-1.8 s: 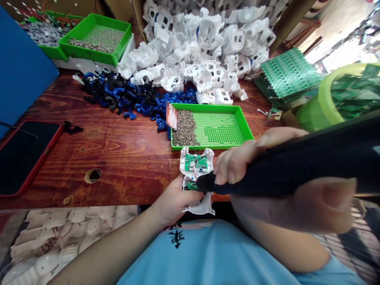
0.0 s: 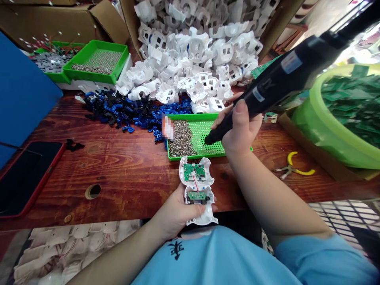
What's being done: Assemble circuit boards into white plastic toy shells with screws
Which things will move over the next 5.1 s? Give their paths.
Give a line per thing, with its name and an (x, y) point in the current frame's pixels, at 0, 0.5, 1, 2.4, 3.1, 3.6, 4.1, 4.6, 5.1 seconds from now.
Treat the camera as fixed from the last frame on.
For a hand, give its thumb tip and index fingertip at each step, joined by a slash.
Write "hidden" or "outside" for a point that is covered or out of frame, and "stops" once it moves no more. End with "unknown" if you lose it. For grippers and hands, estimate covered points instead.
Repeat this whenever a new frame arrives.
black electric screwdriver: (274, 82) (277, 86) hidden (304, 68) (270, 72) (279, 103) (305, 190) (285, 200) (337, 198)
left hand: (212, 208)/(205, 185) (211, 206)/(206, 185) (208, 207)/(203, 180) (208, 207)/(203, 186) (208, 205)/(203, 186) (207, 207)/(203, 180) (211, 204)/(203, 174) (211, 202)/(208, 177) (210, 206)/(203, 179)

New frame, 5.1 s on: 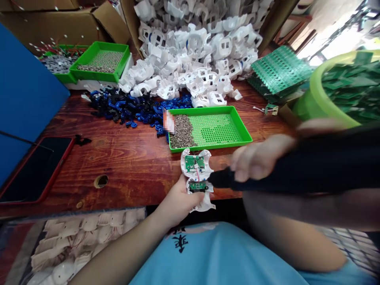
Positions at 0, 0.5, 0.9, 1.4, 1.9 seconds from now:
black electric screwdriver: (315, 162) outside outside stops
white toy shell with green circuit boards: (198, 180) (216, 195) (241, 208) (253, 220) (275, 252)
left hand: (209, 193)/(203, 169) (225, 211)/(224, 185) (242, 228)/(237, 177) (238, 240)/(258, 204) (244, 269)/(278, 260)

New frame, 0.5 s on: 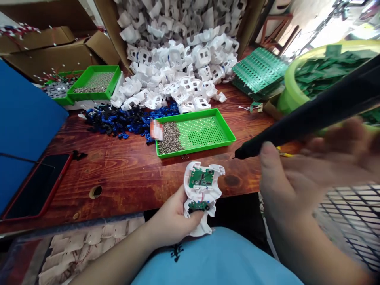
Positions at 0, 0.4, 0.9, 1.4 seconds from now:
black electric screwdriver: (321, 111) outside stops
white toy shell with green circuit boards: (201, 195) (215, 204) (227, 215) (247, 244)
left hand: (208, 209)/(208, 184) (221, 225)/(216, 176) (220, 237)/(232, 200) (226, 265)/(252, 252)
right hand: (258, 155)/(351, 125) (248, 227)/(223, 211) (257, 238)/(243, 236) (285, 266)/(268, 268)

